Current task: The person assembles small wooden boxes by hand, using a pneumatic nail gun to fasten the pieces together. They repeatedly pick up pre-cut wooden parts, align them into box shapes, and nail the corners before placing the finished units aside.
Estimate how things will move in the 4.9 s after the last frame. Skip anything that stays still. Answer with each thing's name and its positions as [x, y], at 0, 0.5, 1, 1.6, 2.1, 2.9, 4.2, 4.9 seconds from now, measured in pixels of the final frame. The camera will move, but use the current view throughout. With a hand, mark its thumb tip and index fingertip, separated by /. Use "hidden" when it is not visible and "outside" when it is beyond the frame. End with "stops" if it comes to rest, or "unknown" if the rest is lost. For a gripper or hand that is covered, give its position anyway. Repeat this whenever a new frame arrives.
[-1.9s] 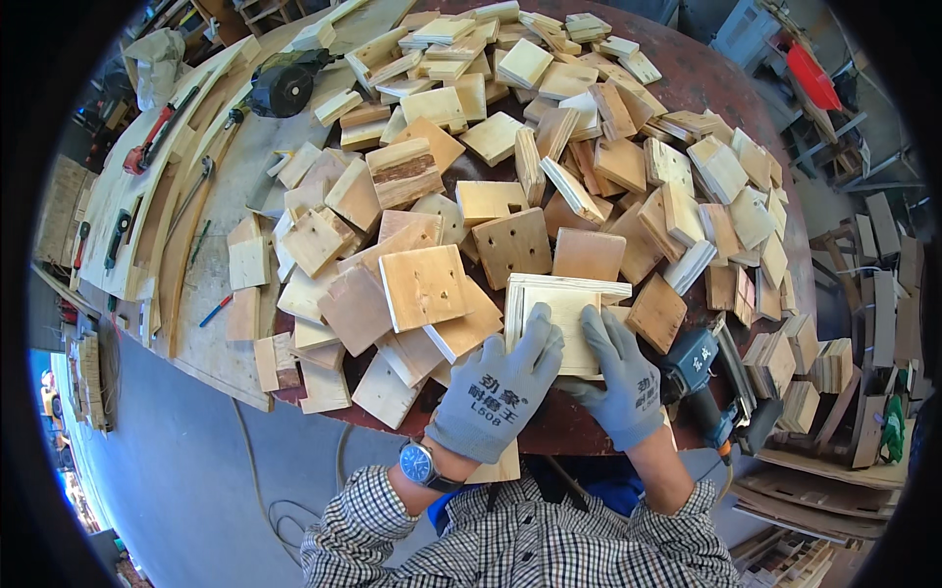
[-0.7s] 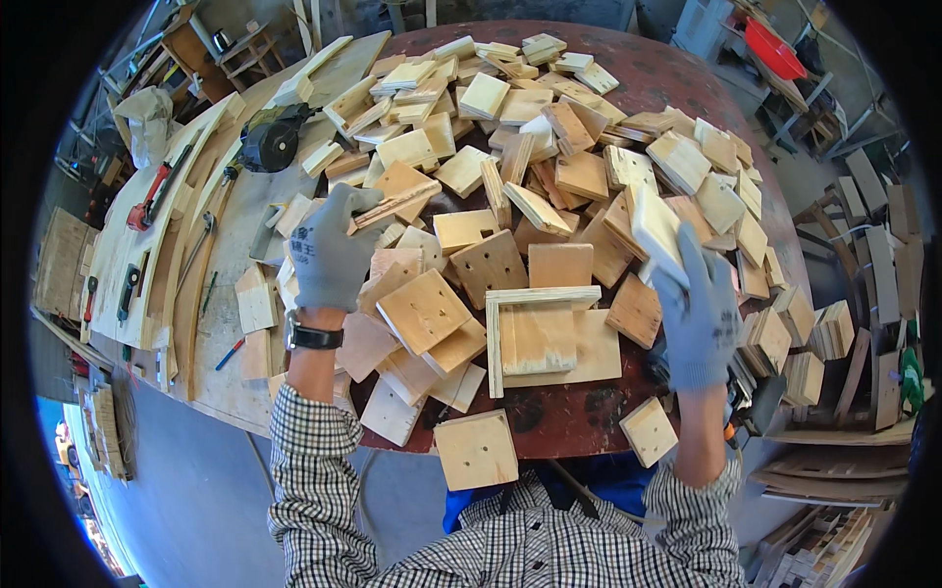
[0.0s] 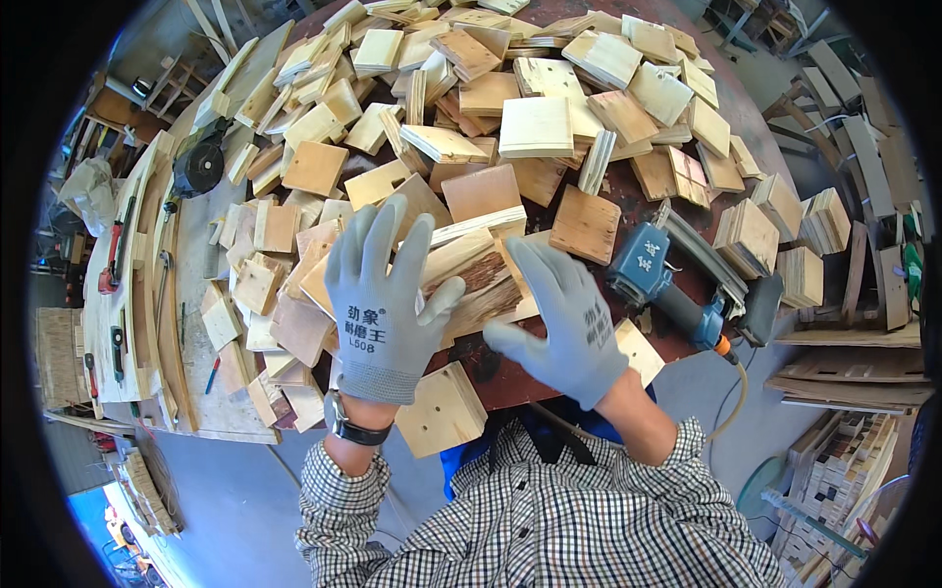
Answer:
wood block with dark bark streak: [471, 279] [472, 279] [474, 290] [464, 287] [468, 277] [467, 275] [445, 274] [481, 291]
plywood square with whitish patch: hidden hidden hidden hidden hidden hidden [476, 282] [519, 335]
left hand: [448, 288]/[427, 225] [460, 333]/[458, 283] [443, 331]/[451, 272] [439, 327]/[445, 270] [448, 334]/[455, 255] [445, 317]/[451, 241] [448, 316]/[432, 237] [485, 314]/[478, 234]
right hand: [496, 324]/[517, 250] [504, 321]/[512, 280] [512, 319]/[508, 259] [648, 305]/[665, 258] [582, 335]/[593, 298] [526, 323]/[508, 278] [485, 236]/[487, 278] [488, 276]/[487, 285]

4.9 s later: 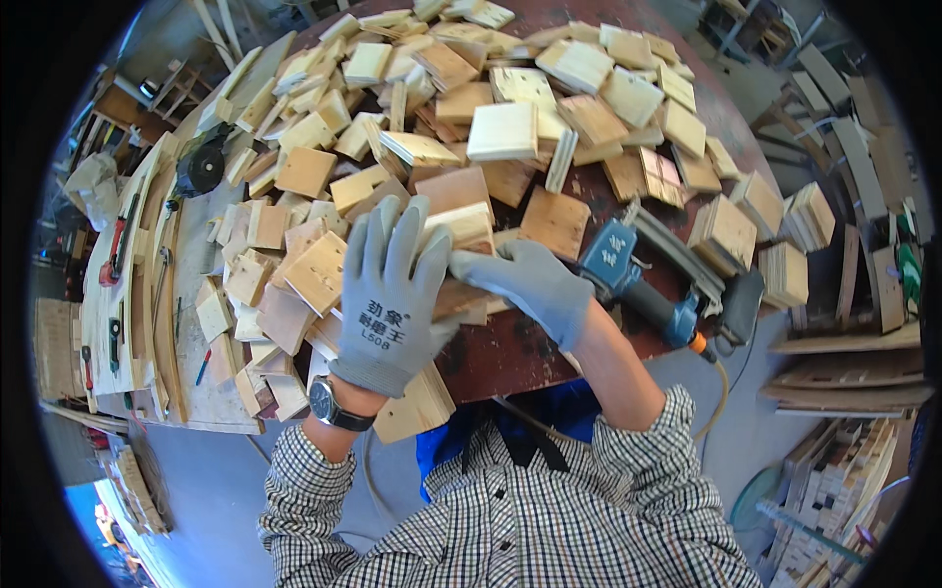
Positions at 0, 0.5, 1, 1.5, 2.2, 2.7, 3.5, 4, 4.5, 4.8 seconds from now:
wood block with dark bark streak: [449, 282] [531, 378] [515, 357] stops
blue pneumatic nail gun: [640, 279] [640, 279] [640, 279] [637, 277] [640, 269] [688, 230] [686, 260] [694, 274] [683, 291] [651, 267]
plywood square with whitish patch: [486, 326] [517, 363] [483, 357] stops
left hand: [455, 306]/[443, 226] [544, 412]/[514, 342] [454, 312]/[493, 285] [461, 297]/[478, 270] [447, 297]/[456, 235] [436, 312]/[477, 256] [433, 319]/[429, 241] [440, 328]/[430, 275] [423, 328]/[418, 284] [430, 324]/[422, 286]
right hand: [453, 266]/[457, 279] [541, 387]/[549, 359] [548, 356]/[579, 332] [637, 314]/[656, 253] [641, 299]/[653, 244] [683, 269]/[687, 233] [675, 323]/[689, 283] [684, 331]/[694, 286] [672, 345]/[681, 310] [658, 306]/[662, 274]

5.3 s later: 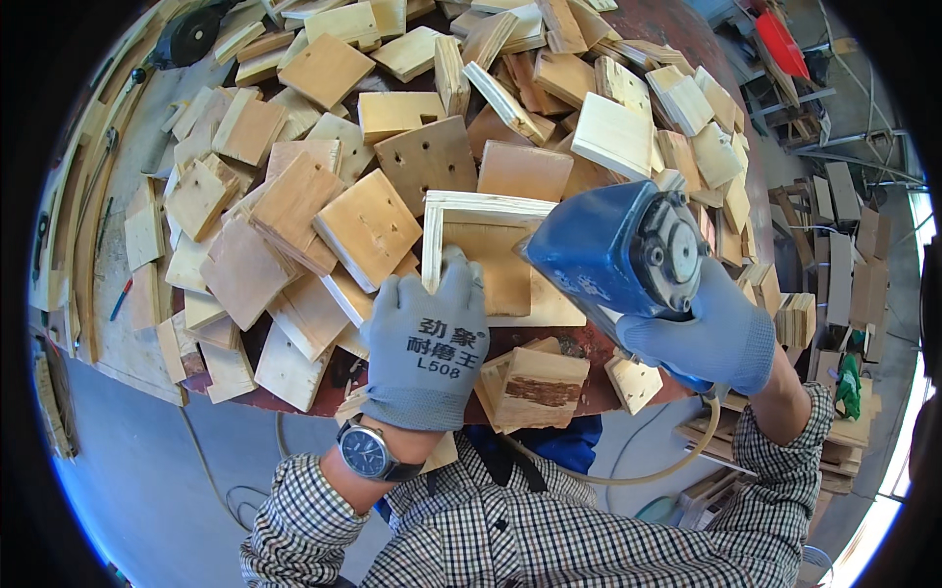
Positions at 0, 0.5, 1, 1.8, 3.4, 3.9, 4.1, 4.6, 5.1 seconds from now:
blue pneumatic nail gun: [626, 260] [611, 249] [619, 252] [601, 258] [540, 287] [725, 303] [694, 268] [669, 245] [642, 278]
left hand: [452, 310]/[457, 272] [450, 317]/[461, 272] [453, 312]/[457, 278] [445, 314]/[453, 273] [450, 328]/[415, 332] [488, 399]/[495, 321] [514, 442]/[560, 360] [511, 424]/[543, 343] [518, 427]/[527, 331]
right hand: [625, 319]/[626, 309] [622, 308]/[621, 298] [627, 321]/[615, 286] [611, 320]/[607, 296] [556, 372]/[565, 321] [697, 346]/[743, 292] [682, 289]/[713, 260] [666, 280]/[703, 238] [631, 304]/[672, 262]

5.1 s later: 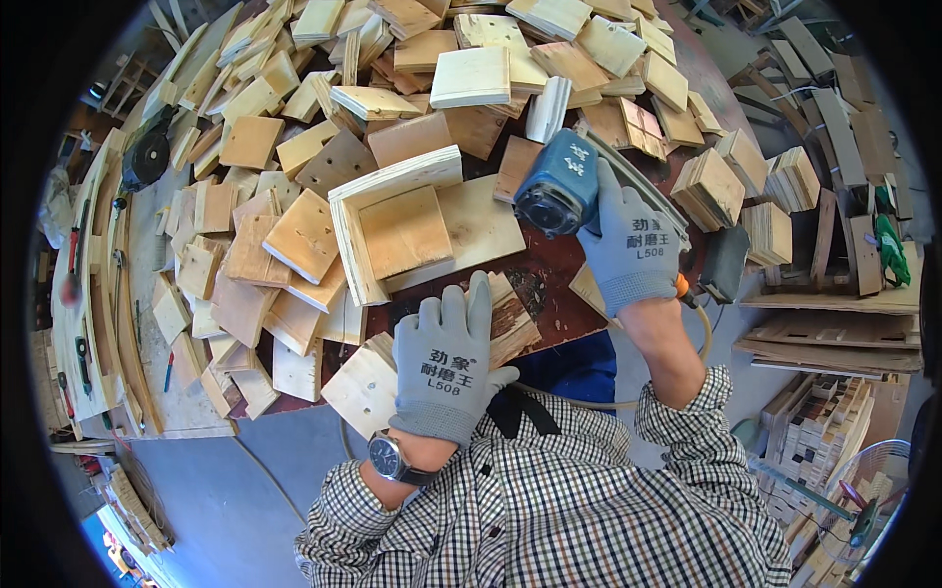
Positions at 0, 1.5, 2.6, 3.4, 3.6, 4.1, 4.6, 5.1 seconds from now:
wood block with dark bark streak: [493, 320] [408, 232] [401, 231] [407, 219] [401, 222] [404, 218] [408, 217] [410, 210]
blue pneumatic nail gun: [581, 191] [607, 219] stops
left hand: [508, 373]/[475, 278] [401, 275]/[403, 174] [412, 278]/[392, 181] [411, 271]/[388, 159] [386, 292]/[334, 178] [393, 273]/[343, 186] [397, 283]/[352, 202] [410, 277]/[371, 206]
right hand: [582, 221]/[602, 163] [450, 282]/[457, 220] [424, 276]/[451, 203] [437, 285]/[458, 206] [438, 286]/[464, 206] [443, 250]/[436, 193] [430, 183]/[434, 150] [441, 245]/[460, 174]

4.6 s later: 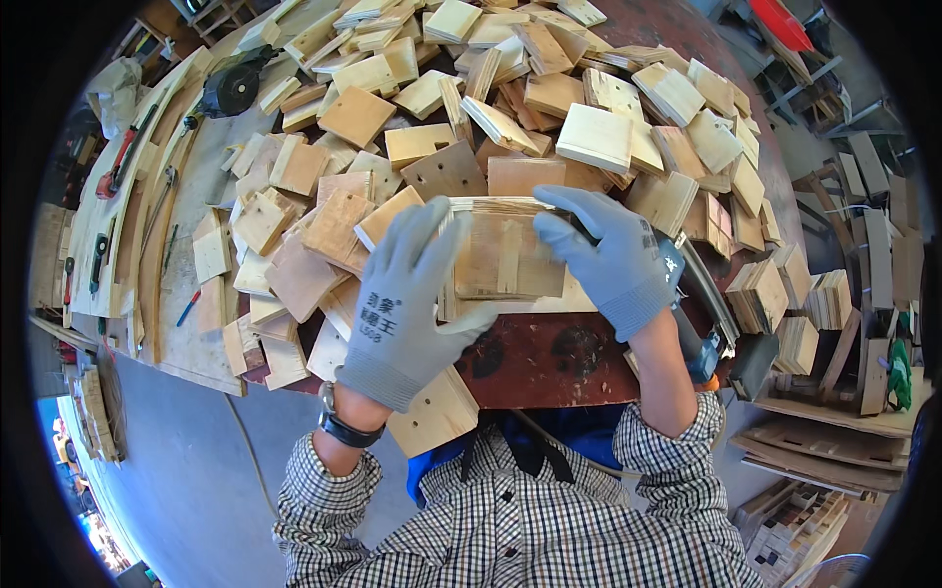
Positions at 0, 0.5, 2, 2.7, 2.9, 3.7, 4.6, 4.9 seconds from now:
wood block with dark bark streak: [508, 250] [509, 243] [400, 336] [449, 342] [457, 343] [399, 325] [393, 324] [318, 320]
left hand: [476, 308]/[460, 218] [486, 305]/[474, 227] [431, 366]/[360, 277] [471, 379]/[415, 286] [475, 379]/[423, 285] [416, 357]/[354, 271] [424, 350]/[347, 264] [347, 374]/[321, 343]
right hand: [540, 226]/[545, 193] [526, 284]/[563, 225] [499, 305]/[526, 245] [493, 304]/[531, 246] [487, 303]/[529, 244] [496, 303]/[570, 223] [490, 298]/[528, 229] [500, 297]/[539, 220]

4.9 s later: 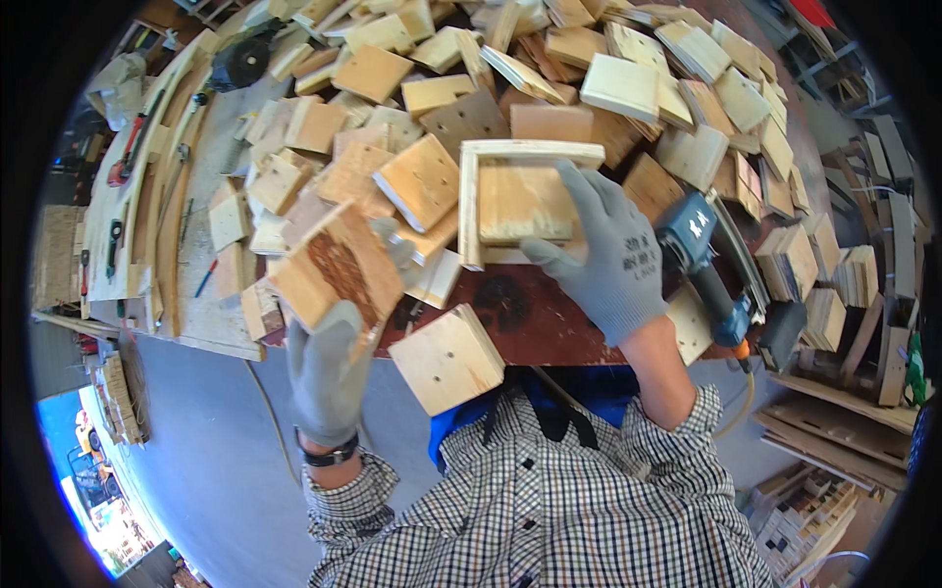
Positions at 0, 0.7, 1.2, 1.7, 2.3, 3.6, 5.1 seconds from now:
wood block with dark bark streak: [337, 273] [417, 265] [546, 293] [560, 302] stops
light brown plywood block: hidden [323, 75] [323, 75] [323, 75] [323, 75] [323, 75] [375, 81]
left hand: [367, 329]/[340, 297] [441, 311]/[402, 223] [553, 325]/[560, 253] [332, 146]/[303, 107] [328, 153]/[314, 106] [306, 97]/[315, 78] [341, 71]/[365, 53]
right hand: [528, 247]/[567, 169] [542, 249]/[584, 173] [599, 300]/[594, 288] [595, 315]/[597, 300] [599, 318]/[618, 289] [602, 314]/[617, 287] [586, 316]/[601, 293]

